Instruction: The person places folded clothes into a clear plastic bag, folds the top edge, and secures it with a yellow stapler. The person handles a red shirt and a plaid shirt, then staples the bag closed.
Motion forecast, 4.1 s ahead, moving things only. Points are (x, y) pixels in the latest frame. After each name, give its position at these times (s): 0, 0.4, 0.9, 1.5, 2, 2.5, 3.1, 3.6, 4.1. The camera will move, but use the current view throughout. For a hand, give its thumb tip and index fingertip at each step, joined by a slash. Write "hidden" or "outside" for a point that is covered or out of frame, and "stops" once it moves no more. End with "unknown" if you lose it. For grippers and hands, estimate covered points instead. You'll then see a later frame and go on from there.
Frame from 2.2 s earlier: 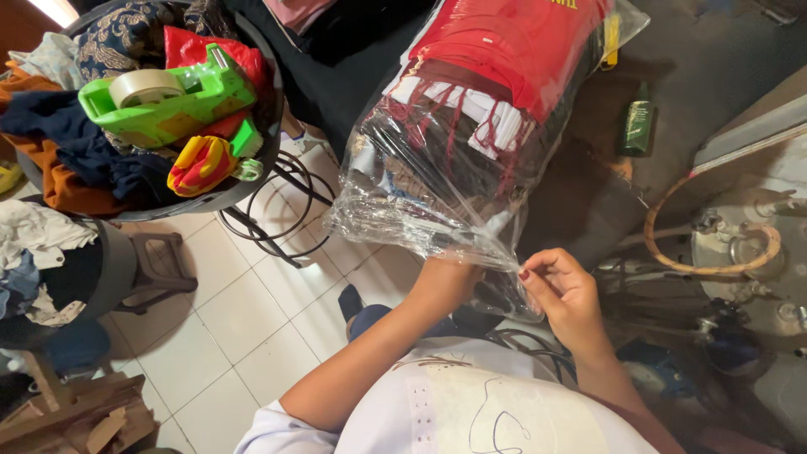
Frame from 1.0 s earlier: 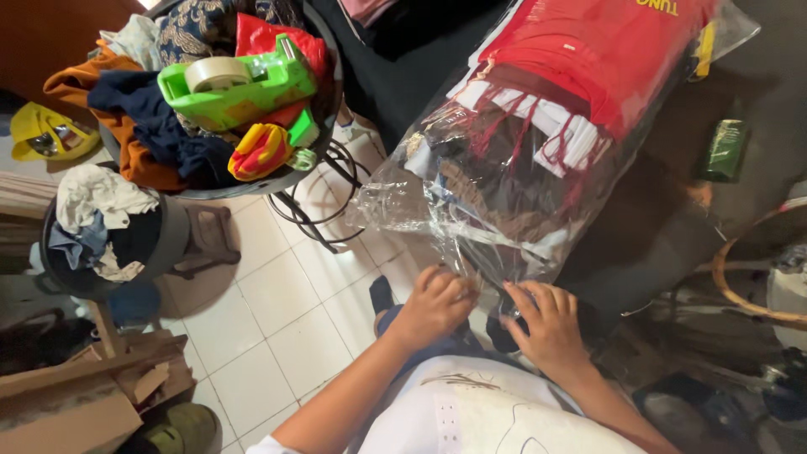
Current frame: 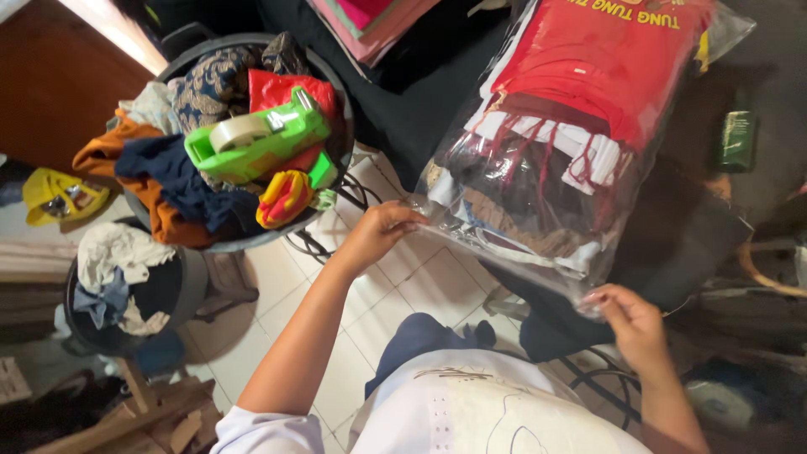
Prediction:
clear plastic bag of folded clothes: (555, 126) (560, 113) (558, 113) (561, 127) (554, 136) (542, 120) (520, 118) (513, 122) (534, 119)
left hand: (413, 229)/(422, 223) (427, 201)/(429, 201) (437, 190)/(439, 188) (441, 182)/(434, 174) (538, 250)/(567, 268) (553, 236)/(581, 255) (537, 226)/(555, 244) (533, 219)/(545, 232) (531, 218)/(542, 238)
right hand: (602, 299)/(591, 297) (630, 290)/(632, 277) (549, 269)/(560, 257) (570, 259)/(564, 257) (561, 256)/(557, 255) (555, 256)/(550, 247) (560, 269)/(558, 253) (534, 308)/(545, 281) (551, 277)/(550, 264)

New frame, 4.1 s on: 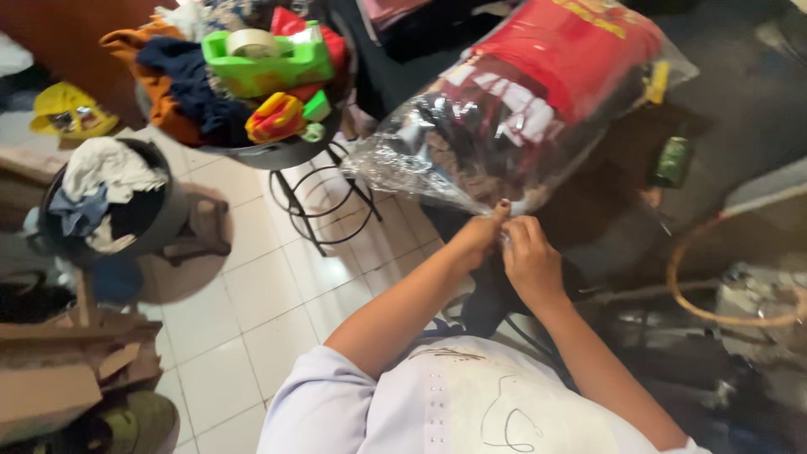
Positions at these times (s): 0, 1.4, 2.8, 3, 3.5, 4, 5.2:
clear plastic bag of folded clothes: (523, 101) (512, 104) (516, 107) (514, 105) (522, 110) (519, 121) (519, 112)
left hand: (505, 201)/(512, 226) (513, 228)/(519, 229) (526, 234)/(533, 236) (527, 232)/(534, 235) (533, 247)/(543, 246) (532, 250)/(546, 254) (526, 243)/(540, 245)
right hand: (505, 245)/(506, 231) (518, 232)/(520, 225) (532, 251)/(533, 242) (538, 233)/(540, 228) (546, 250)/(544, 248) (547, 270)/(535, 273) (540, 250)/(533, 249)

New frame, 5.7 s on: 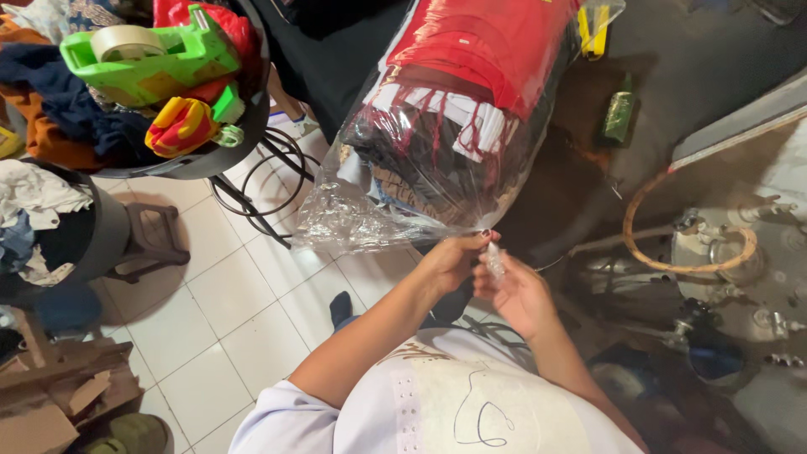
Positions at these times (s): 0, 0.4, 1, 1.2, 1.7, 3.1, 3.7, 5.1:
left hand: (489, 235)/(496, 238) (483, 241)/(490, 235) (485, 238)/(508, 238) (490, 240)/(506, 235) (494, 237)/(503, 236) (497, 238)/(498, 243) (455, 244)/(471, 227) (460, 256)/(469, 245)
right hand: (507, 257)/(490, 258) (498, 247)/(495, 235) (506, 246)/(505, 245) (506, 250)/(506, 251) (496, 279)/(519, 251) (505, 246)/(507, 245) (508, 239)/(506, 244) (467, 222)/(464, 216)

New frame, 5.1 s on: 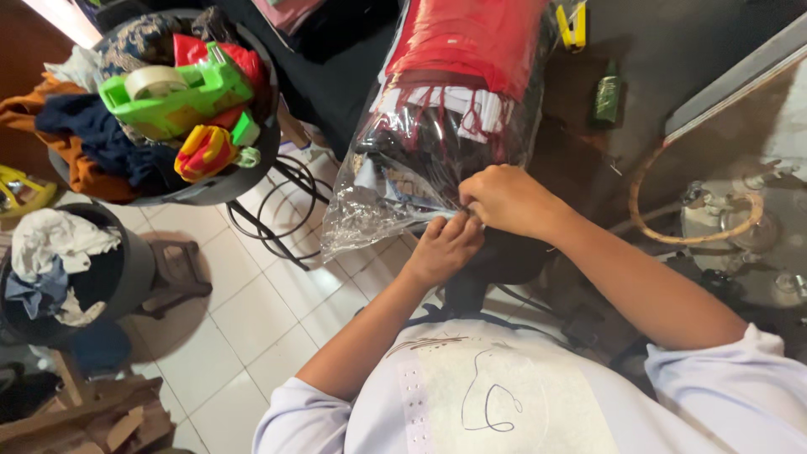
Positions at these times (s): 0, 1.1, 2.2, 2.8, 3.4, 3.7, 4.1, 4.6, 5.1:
clear plastic bag of folded clothes: (448, 98) (458, 92) (449, 112) (448, 133) (450, 130) (447, 125) (449, 123) (451, 106) (445, 102)
left hand: (469, 243)/(478, 231) (465, 230)/(468, 212) (462, 234)/(475, 210) (460, 213)/(466, 206) (461, 212)/(467, 208) (453, 239)/(462, 224) (420, 234)/(423, 226) (428, 222)/(437, 206) (447, 226)/(455, 214)
right hand: (474, 207)/(471, 202) (450, 203)/(436, 188) (482, 211)/(484, 209) (481, 232)/(484, 230) (470, 219)/(476, 218) (470, 221)/(471, 218) (468, 222)/(471, 219) (466, 219)/(469, 217) (472, 226)/(472, 219)

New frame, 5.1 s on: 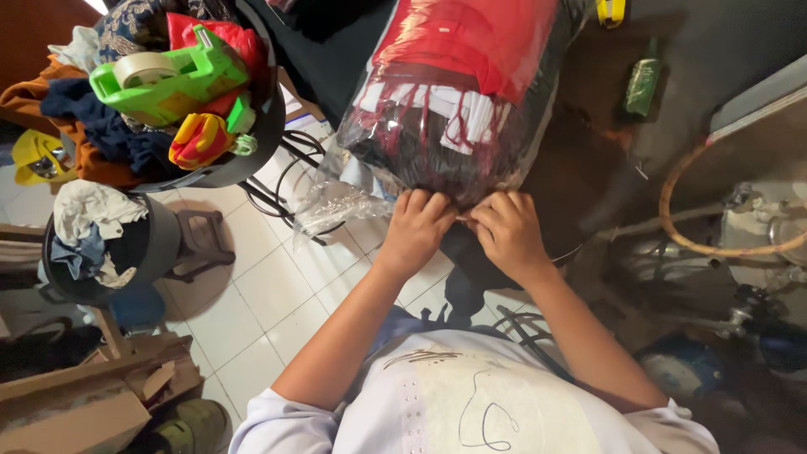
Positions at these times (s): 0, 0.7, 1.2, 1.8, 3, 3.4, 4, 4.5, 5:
clear plastic bag of folded clothes: (444, 91) (446, 87) (454, 72) (466, 66) (466, 70) (464, 68) (441, 64) (439, 66) (456, 52)
yellow stapler: (610, 11) (610, 11) (610, 11) (610, 11) (610, 11) (610, 11) (610, 11) (596, 21) (557, 223)
left hand: (445, 226)/(454, 213) (441, 228)/(452, 211) (405, 203)/(409, 195) (448, 210)/(460, 197) (451, 203)/(468, 191) (450, 206)/(469, 195) (462, 202)/(470, 193) (460, 205)/(469, 195) (478, 196)/(485, 185)
right hand: (473, 226)/(472, 219) (474, 227)/(472, 219) (469, 215)/(473, 211) (484, 215)/(489, 211) (474, 205)/(475, 199) (478, 206)/(484, 202) (542, 147)/(543, 140) (587, 51)/(610, 37) (542, 249)/(549, 227)

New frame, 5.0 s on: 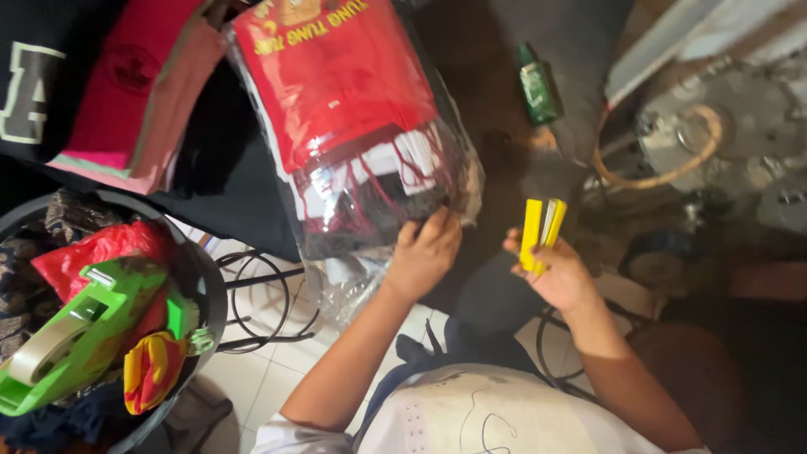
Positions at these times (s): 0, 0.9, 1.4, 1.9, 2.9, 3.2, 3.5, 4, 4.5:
yellow stapler: (541, 233) (485, 259) (479, 243) (473, 253) (471, 252) (471, 254) (473, 251) (467, 253) (465, 250)
left hand: (453, 240)/(453, 227) (445, 235)/(448, 220) (446, 244)/(448, 231) (445, 249)/(450, 236) (433, 251)/(438, 240) (432, 249)/(441, 231) (431, 247)/(433, 233) (430, 254)/(433, 240) (415, 245)/(424, 220)
right hand: (533, 251)/(523, 226) (483, 210)/(457, 229) (467, 199)/(450, 219) (465, 214)/(455, 220) (455, 219)/(445, 232) (458, 220)/(445, 230) (459, 219)/(444, 232) stops

